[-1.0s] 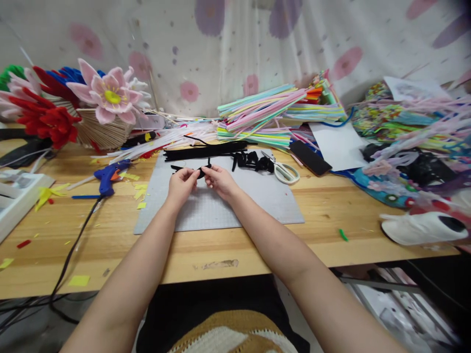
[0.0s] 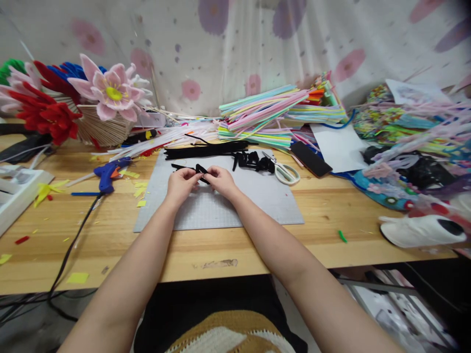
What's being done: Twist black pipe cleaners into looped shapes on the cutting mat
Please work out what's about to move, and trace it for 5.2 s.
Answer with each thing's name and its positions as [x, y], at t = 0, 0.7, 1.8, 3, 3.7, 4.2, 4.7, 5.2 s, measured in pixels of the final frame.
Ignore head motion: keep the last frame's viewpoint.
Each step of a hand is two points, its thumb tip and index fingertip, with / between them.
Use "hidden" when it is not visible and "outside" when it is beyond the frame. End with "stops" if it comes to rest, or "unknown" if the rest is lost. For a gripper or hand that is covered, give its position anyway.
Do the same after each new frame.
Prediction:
black pipe cleaner petal: [201, 172] [200, 172] [201, 171] [191, 169] [190, 174] [192, 170] [194, 171] [209, 160]
left hand: [204, 174]/[198, 177] [200, 173]/[199, 176] [203, 173]/[202, 173] [195, 173]/[195, 166] [198, 171]/[195, 170] [194, 171]/[194, 166] [201, 166]/[197, 172] [212, 155]/[210, 158]
right hand: [203, 176]/[205, 179] [202, 175]/[205, 180] [204, 175]/[204, 182] [201, 175]/[200, 177] [198, 184]/[199, 183] [201, 178]/[201, 178] [202, 179]/[202, 179] [216, 163]/[216, 165]

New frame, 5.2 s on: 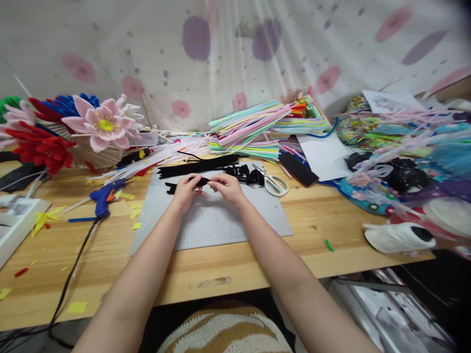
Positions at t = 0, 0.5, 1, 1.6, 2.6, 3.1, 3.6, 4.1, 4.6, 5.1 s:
black pipe cleaner petal: [201, 180] [217, 178] [219, 183] [218, 179] [222, 175] [220, 176] [209, 172] [207, 176] [209, 178] [218, 178]
black pipe cleaner petal: hidden hidden hidden hidden [243, 169] [244, 170] [240, 170] [241, 191] [219, 199] [224, 196]
left hand: [203, 177]/[202, 178] [213, 173]/[214, 178] [225, 181]/[218, 184] [222, 176]/[217, 177] [222, 180]/[221, 182] [225, 178]/[218, 180] [216, 177]/[212, 178] [220, 186]/[215, 185] [221, 187]/[221, 188] [225, 191]/[227, 183]
right hand: [208, 183]/[208, 184] [225, 179]/[223, 181] [226, 192]/[224, 192] [241, 183]/[240, 173] [248, 176]/[245, 175] [245, 179]/[245, 179] [241, 178]/[240, 180] [221, 190]/[219, 191] [223, 195]/[218, 191] [220, 192]/[214, 188]

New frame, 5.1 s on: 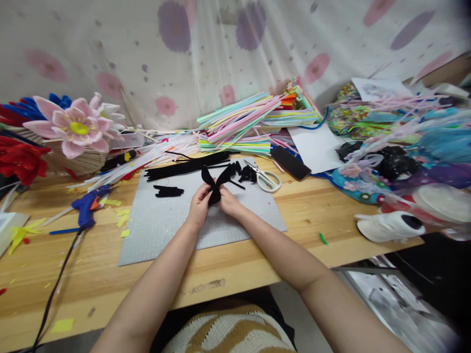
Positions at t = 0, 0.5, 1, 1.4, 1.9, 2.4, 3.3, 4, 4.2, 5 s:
black pipe cleaner petal: [208, 177] [211, 176] [208, 176] [211, 178] [212, 184] [212, 183] [194, 178] [198, 178] [196, 176] [204, 177]
black pipe cleaner petal: [215, 196] [225, 193] [216, 191] [215, 195] [208, 197] [203, 197] [208, 187] [216, 195] [215, 193] [214, 199]
black pipe cleaner petal: hidden hidden hidden hidden [235, 167] [235, 170] [216, 173] [220, 173] [218, 171] [217, 177]
left hand: [215, 191]/[217, 183] [220, 194]/[220, 182] [212, 187]/[214, 180] [213, 190]/[217, 188] [212, 197]/[213, 196] [208, 197]/[211, 193] [204, 184]/[206, 179] [211, 189]/[212, 186] [206, 187]/[207, 182] [207, 190]/[209, 186]
right hand: [211, 192]/[205, 188] [208, 194]/[203, 190] [211, 200]/[207, 188] [217, 184]/[219, 180] [218, 174]/[219, 175] [238, 165]/[239, 178] [216, 187]/[215, 187] [216, 194]/[214, 197] [215, 195]/[213, 196] [223, 185]/[220, 185]

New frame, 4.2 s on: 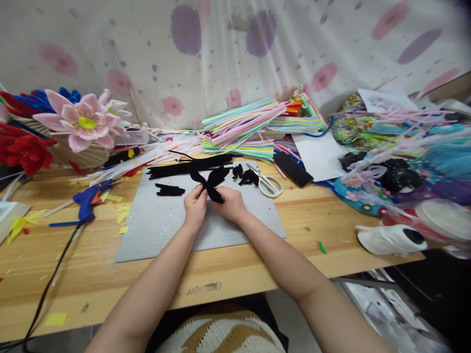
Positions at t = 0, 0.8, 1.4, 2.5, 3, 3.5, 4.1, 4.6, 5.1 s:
black pipe cleaner petal: [198, 176] [206, 178] [201, 178] [218, 173] [220, 176] hidden hidden hidden hidden
black pipe cleaner petal: [216, 195] [214, 201] [203, 196] hidden hidden hidden hidden hidden hidden
short black pipe cleaner piece: hidden hidden hidden hidden hidden hidden [174, 190] [196, 196] [197, 196]
left hand: [208, 188]/[209, 184] [208, 192]/[211, 188] [203, 187]/[203, 181] [212, 176]/[211, 168] [164, 192]/[159, 184] [169, 197]/[171, 196] [175, 197]/[174, 195] [180, 190]/[180, 187] [179, 175]/[180, 174]
right hand: [216, 197]/[214, 198] [225, 187]/[221, 188] [254, 171]/[242, 176] [261, 170]/[250, 176] [222, 191]/[218, 189] [207, 187]/[202, 188] [195, 194]/[196, 190] [196, 193]/[198, 184] [205, 186]/[206, 179]

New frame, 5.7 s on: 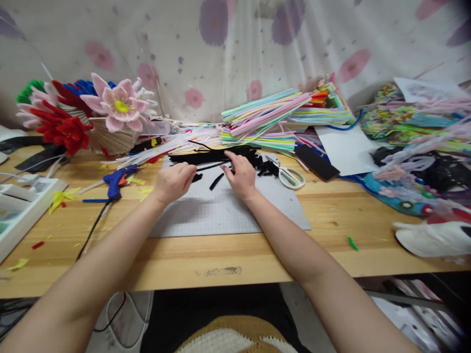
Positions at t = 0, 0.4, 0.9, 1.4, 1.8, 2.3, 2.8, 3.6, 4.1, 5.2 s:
long black pipe cleaner: [210, 166] [218, 153] [215, 179] [214, 181] [219, 181] [220, 182] [216, 183] [217, 188] [218, 188] [217, 182]
left hand: [192, 171]/[193, 169] [203, 171]/[209, 176] [220, 187]/[220, 189] [221, 190]/[219, 193] [224, 197]/[223, 195] [222, 199]/[222, 197] [215, 200]/[219, 198] [215, 204]/[219, 201] [217, 204]/[220, 201] [213, 195]/[216, 193]
right hand: [223, 166]/[223, 157] [220, 153]/[222, 161] [214, 167]/[217, 173] [208, 181]/[209, 181] [211, 178]/[219, 179] [216, 174]/[221, 175] [227, 167]/[220, 164] [225, 166]/[221, 167] [226, 163]/[225, 168] [229, 159]/[230, 165]

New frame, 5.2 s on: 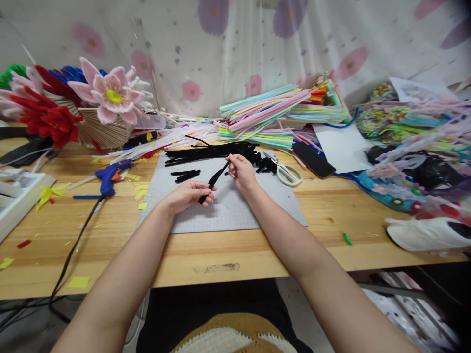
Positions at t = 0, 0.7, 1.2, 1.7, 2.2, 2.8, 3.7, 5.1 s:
long black pipe cleaner: [216, 178] [200, 166] [188, 166] [187, 164] [192, 169] [188, 168] [192, 174] [213, 188]
short black pipe cleaner piece: [211, 180] [211, 180] [211, 180] [207, 176] [208, 178] [201, 179] [205, 176] [210, 171]
left hand: [211, 191]/[214, 189] [193, 166]/[184, 163] [197, 171]/[195, 170] [196, 172]/[194, 171] [202, 175]/[199, 173] [198, 172]/[194, 171] [200, 174]/[198, 171] [217, 175]/[221, 184]
right hand: [228, 155]/[228, 161] [212, 170]/[214, 173] [204, 182]/[203, 184] [214, 178]/[209, 177] [211, 175]/[211, 158] [207, 181]/[209, 175] [212, 178]/[214, 175] [211, 169]/[214, 163]

